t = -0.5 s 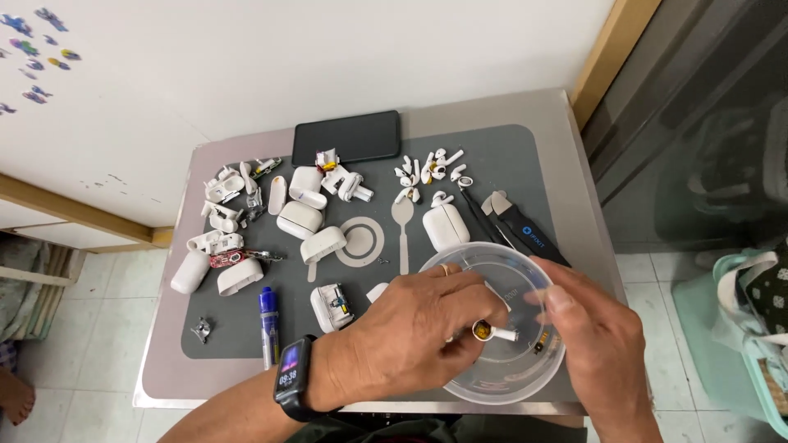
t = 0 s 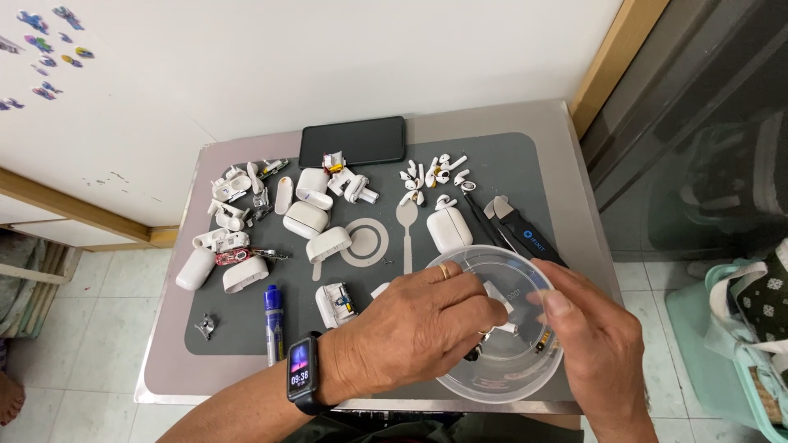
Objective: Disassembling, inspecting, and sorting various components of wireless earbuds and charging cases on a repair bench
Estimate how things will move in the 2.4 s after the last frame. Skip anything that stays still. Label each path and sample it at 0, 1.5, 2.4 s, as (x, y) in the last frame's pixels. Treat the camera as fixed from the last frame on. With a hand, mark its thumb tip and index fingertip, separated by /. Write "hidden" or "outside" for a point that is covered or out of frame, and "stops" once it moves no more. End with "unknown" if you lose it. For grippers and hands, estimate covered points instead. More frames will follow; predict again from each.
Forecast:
clear round plastic container: (490, 324) (493, 318) (516, 321)
opened white earbud piece: (500, 327) hidden (434, 298)
left hand: (483, 308)/(498, 315) (442, 370)/(464, 341) (431, 287)/(428, 281)
right hand: (553, 295)/(537, 265) (557, 302)/(549, 267) (597, 322)/(572, 268)

